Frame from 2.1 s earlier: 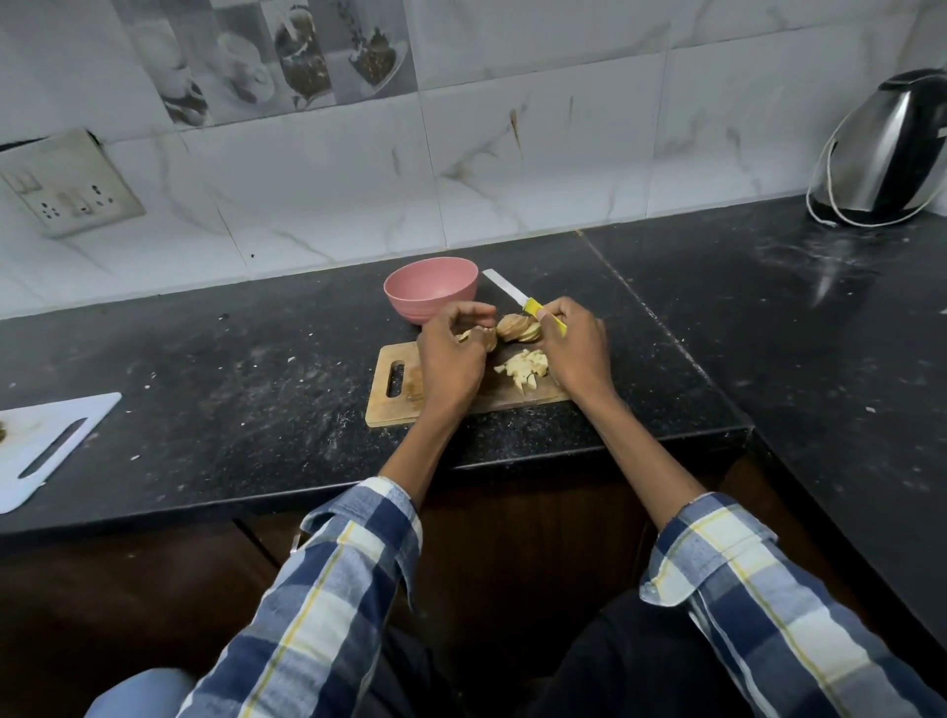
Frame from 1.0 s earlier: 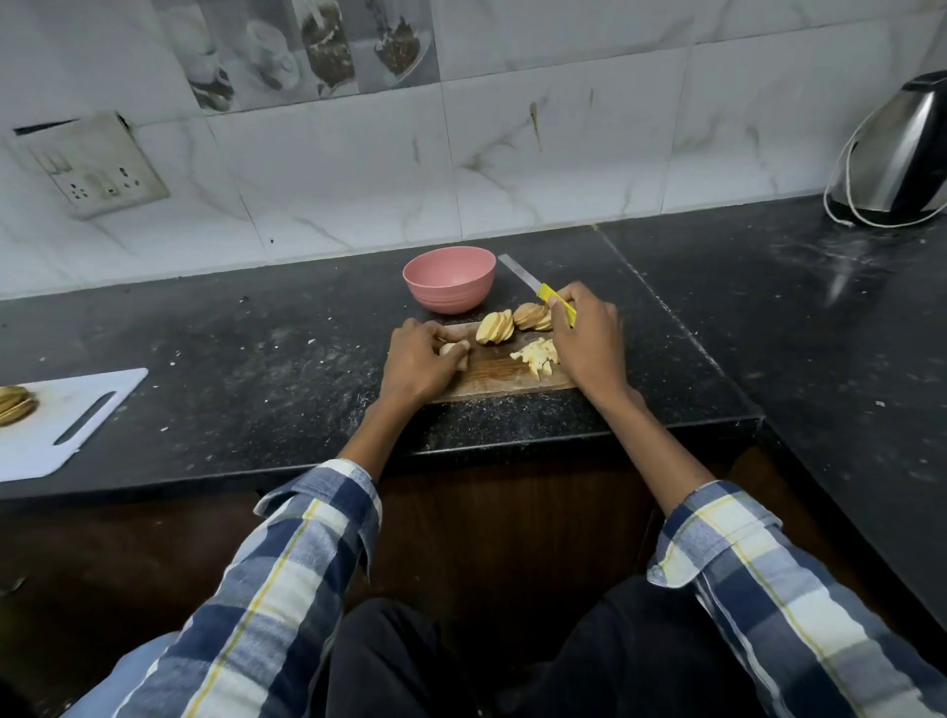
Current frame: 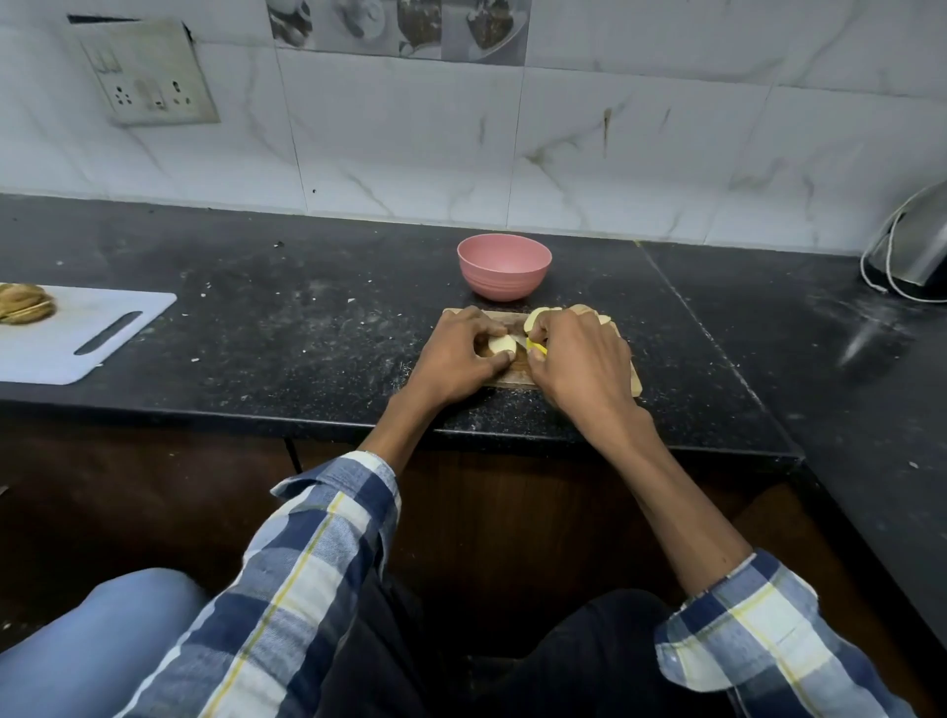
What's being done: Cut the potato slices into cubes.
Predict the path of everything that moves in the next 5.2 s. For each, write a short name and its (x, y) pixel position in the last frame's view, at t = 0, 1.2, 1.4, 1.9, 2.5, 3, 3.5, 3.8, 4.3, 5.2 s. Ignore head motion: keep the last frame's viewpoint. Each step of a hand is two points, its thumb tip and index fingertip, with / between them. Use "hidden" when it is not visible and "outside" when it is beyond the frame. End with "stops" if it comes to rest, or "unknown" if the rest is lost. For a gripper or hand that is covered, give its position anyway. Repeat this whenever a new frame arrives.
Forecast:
yellow-handled knife: (530, 345) (532, 345) (525, 344) (535, 360) (527, 345) (521, 350) (538, 364) (521, 342) (517, 351) (516, 342)
left hand: (509, 354)/(505, 334) (501, 355)/(500, 332) (503, 357)/(501, 334) (504, 357)/(497, 342) (500, 358)/(496, 340) (499, 358)/(495, 340) (498, 357)/(495, 337) (493, 358)/(493, 341) stops
right hand: (537, 344)/(537, 329) (535, 346)/(538, 332) (524, 347)/(529, 333) (542, 369)/(538, 347) (531, 349)/(533, 337) (523, 356)/(527, 344) (544, 368)/(546, 348) (520, 346)/(526, 333) (517, 362)/(523, 339) (515, 346)/(522, 330)

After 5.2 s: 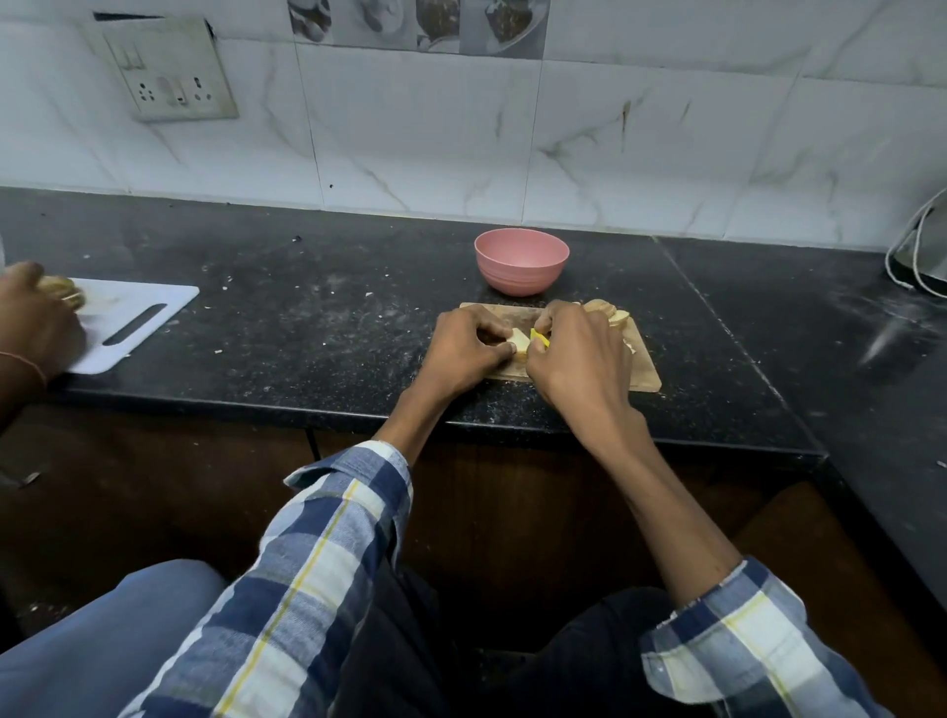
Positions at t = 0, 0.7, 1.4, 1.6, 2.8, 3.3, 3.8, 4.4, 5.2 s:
yellow-handled knife: (536, 336) (546, 361) (528, 342) (523, 342) (586, 318) (575, 351) (559, 350) (564, 361) (544, 362)
left hand: (505, 351)/(507, 338) (508, 349)/(508, 339) (502, 349)/(508, 344) (505, 349)/(508, 343) (509, 349)/(540, 339) (525, 347)/(513, 334) (523, 345)/(515, 330) (525, 343)/(509, 335) (522, 345)/(518, 337)
right hand: (535, 340)/(542, 324) (552, 375)/(553, 352) (530, 345)/(536, 332) (526, 344)/(533, 330) (595, 322)/(597, 311) (582, 352)/(586, 345) (566, 352)/(568, 337) (577, 362)/(576, 349) (544, 364)/(551, 346)

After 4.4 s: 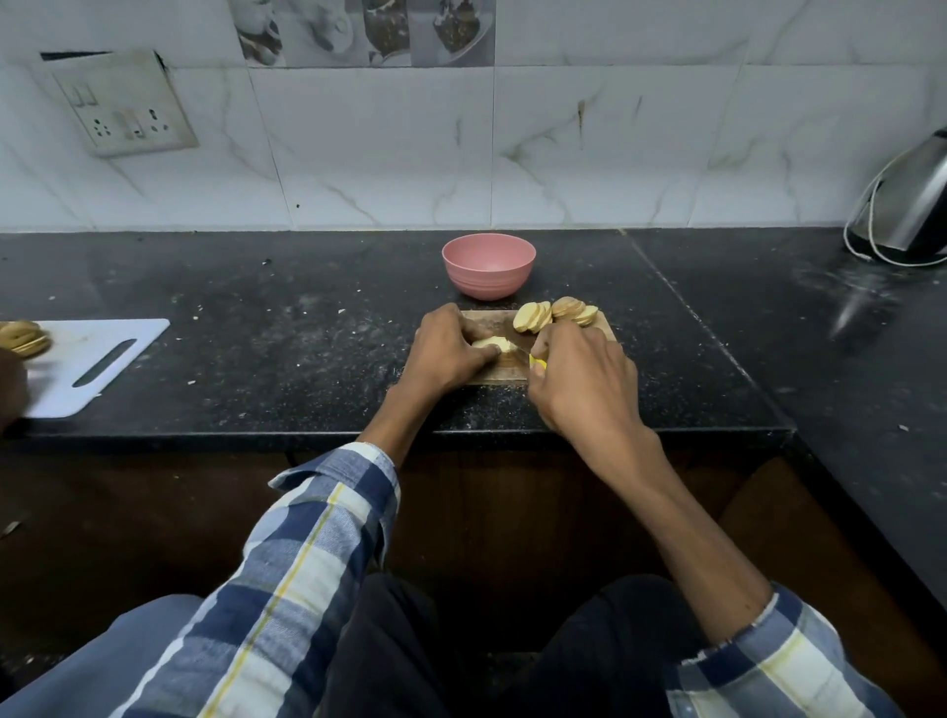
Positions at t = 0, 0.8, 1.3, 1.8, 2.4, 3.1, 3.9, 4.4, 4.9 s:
yellow-handled knife: (533, 361) (515, 364) (512, 367) (515, 362) (511, 380) (513, 374) (498, 374) (514, 379) (494, 365)
left hand: (498, 346)/(482, 340) (495, 349)/(490, 341) (495, 348)/(489, 341) (487, 353)/(489, 340) (486, 353)/(485, 343) (480, 357)/(482, 346) stops
right hand: (545, 361)/(544, 349) (515, 366)/(520, 348) (514, 380)/(521, 347) (518, 368)/(524, 352) (508, 387)/(514, 363) (514, 382)/(520, 367) (500, 391)/(509, 355) (516, 388)/(524, 371) (496, 380)/(504, 351)

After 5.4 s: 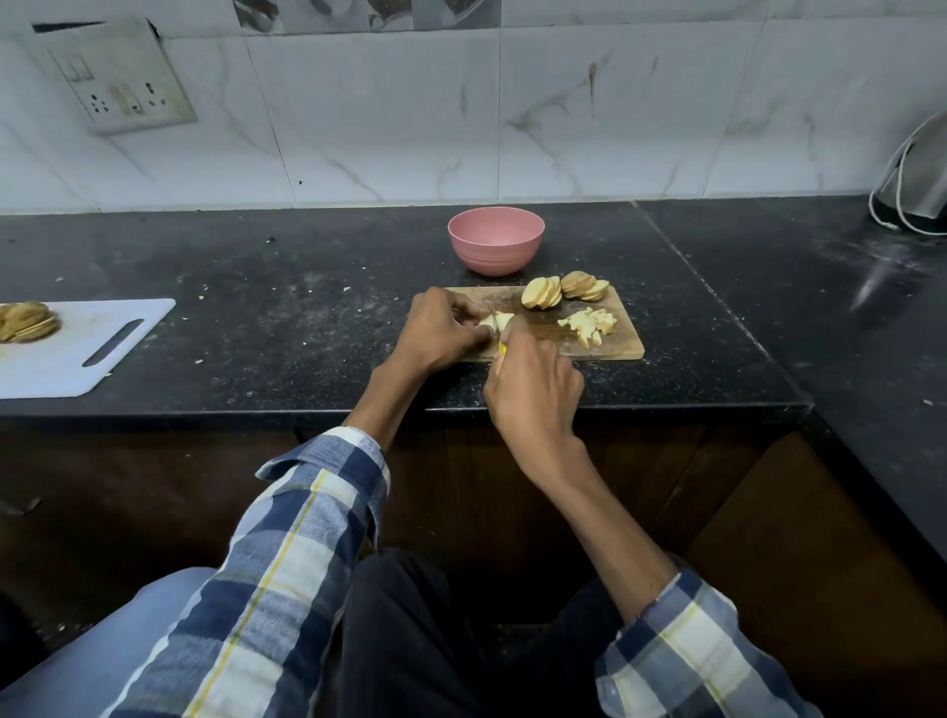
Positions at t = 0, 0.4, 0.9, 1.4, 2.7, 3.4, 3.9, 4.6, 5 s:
yellow-handled knife: (502, 345) (513, 362) (499, 338) (499, 355) (505, 340) (498, 341) (495, 350) (491, 363) (523, 350)
right hand: (503, 367)/(512, 328) (516, 373)/(524, 348) (499, 354)/(510, 327) (499, 364)/(506, 334) (504, 355)/(516, 333) (497, 354)/(506, 334) (494, 361)/(502, 334) (489, 373)/(500, 333) (529, 354)/(535, 341)

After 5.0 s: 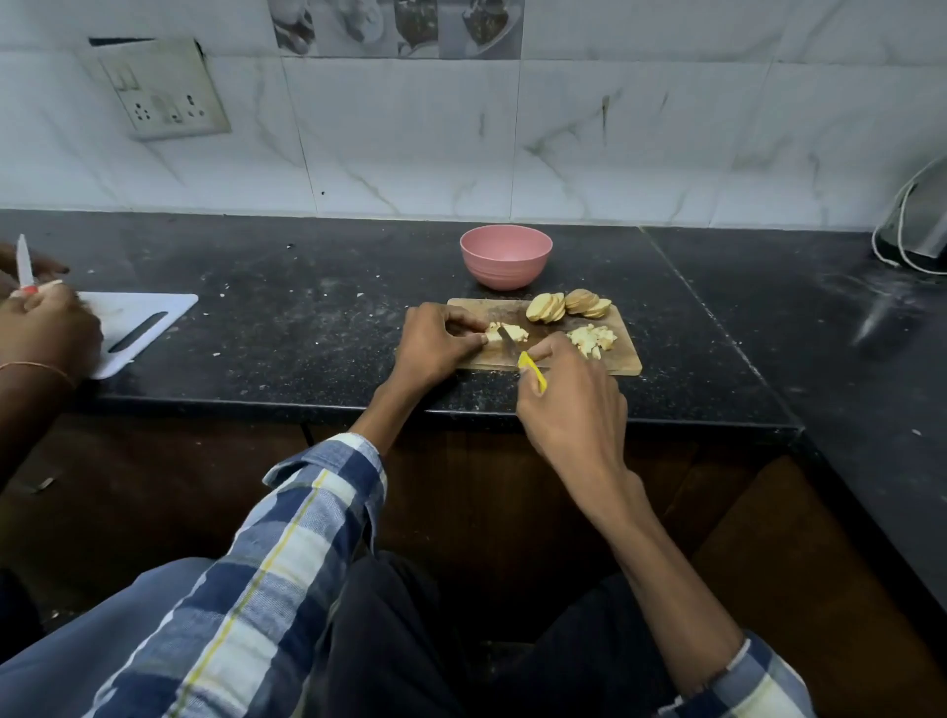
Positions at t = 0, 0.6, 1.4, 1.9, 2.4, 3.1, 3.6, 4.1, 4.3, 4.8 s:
yellow-handled knife: (524, 358) (589, 277) (588, 288) (589, 290) (604, 285) (598, 286) (601, 286) (597, 288) stops
small stack of potato slices: (506, 333) (511, 333) (519, 335) (564, 339) (557, 341) (553, 342) (555, 341) (555, 341) (559, 341) hidden
left hand: (482, 337)/(485, 327) (493, 330)/(491, 324) (521, 344)/(515, 329) (571, 347)/(565, 328) (537, 351)/(536, 329) (502, 329)/(507, 316) (539, 346)/(532, 322) (541, 348)/(538, 330) (554, 350)/(552, 332) (588, 344)/(580, 328)
right hand: (529, 362)/(535, 350) (601, 288)/(603, 281) (603, 297)/(601, 289) (606, 297)/(601, 292) (621, 296)/(615, 297) (614, 296)/(609, 298) (618, 296)/(614, 300) (614, 297)/(609, 301) stops

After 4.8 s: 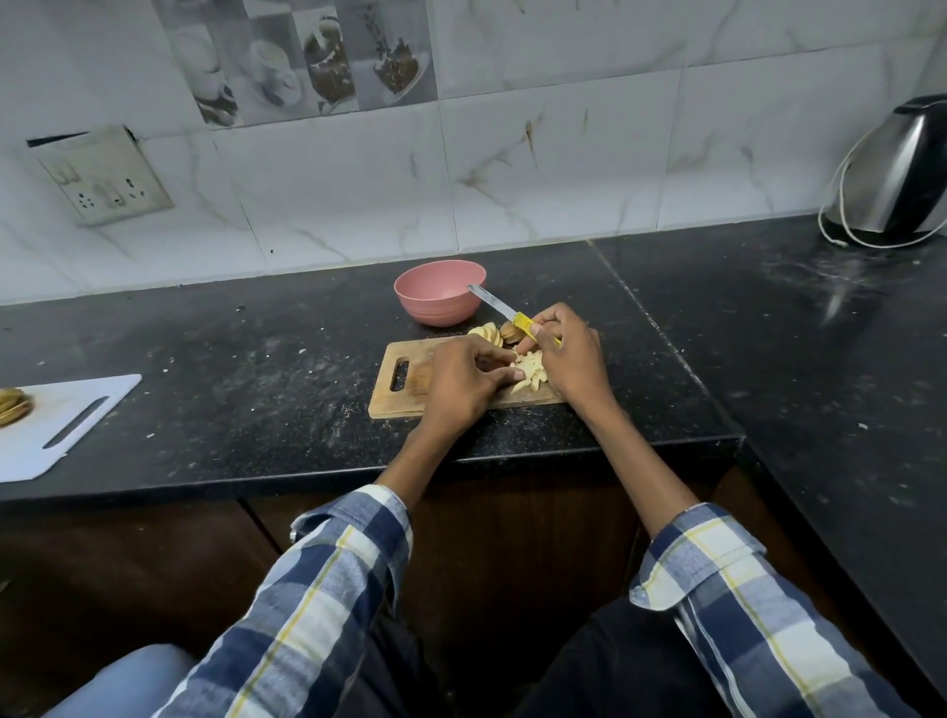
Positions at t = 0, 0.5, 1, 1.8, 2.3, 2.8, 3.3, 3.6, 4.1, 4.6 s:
yellow-handled knife: (519, 320) (525, 286) (525, 296) (518, 304) (519, 306) (518, 307) (519, 294) (477, 301) (458, 364) (458, 377)
stack of round potato slices: (479, 335) (478, 338) (477, 341) (463, 342) (465, 331) (462, 332) (440, 342) (439, 367) (440, 373) (442, 374)
left hand: (521, 375)/(512, 359) (492, 341)/(498, 336) (482, 334)/(465, 317) (482, 348)/(467, 330) (481, 335)/(472, 315) (478, 334)/(478, 317) (453, 343)/(451, 327) (451, 373)/(462, 351) (444, 386)/(440, 360) (443, 382)/(438, 361)
right hand: (537, 325)/(535, 330) (541, 299)/(537, 300) (542, 305)/(536, 309) (536, 313)/(531, 316) (536, 314)/(532, 317) (534, 315)/(531, 319) (536, 307)/(532, 310) (496, 307)/(491, 311) (464, 361)/(467, 351) (459, 376)/(459, 360)

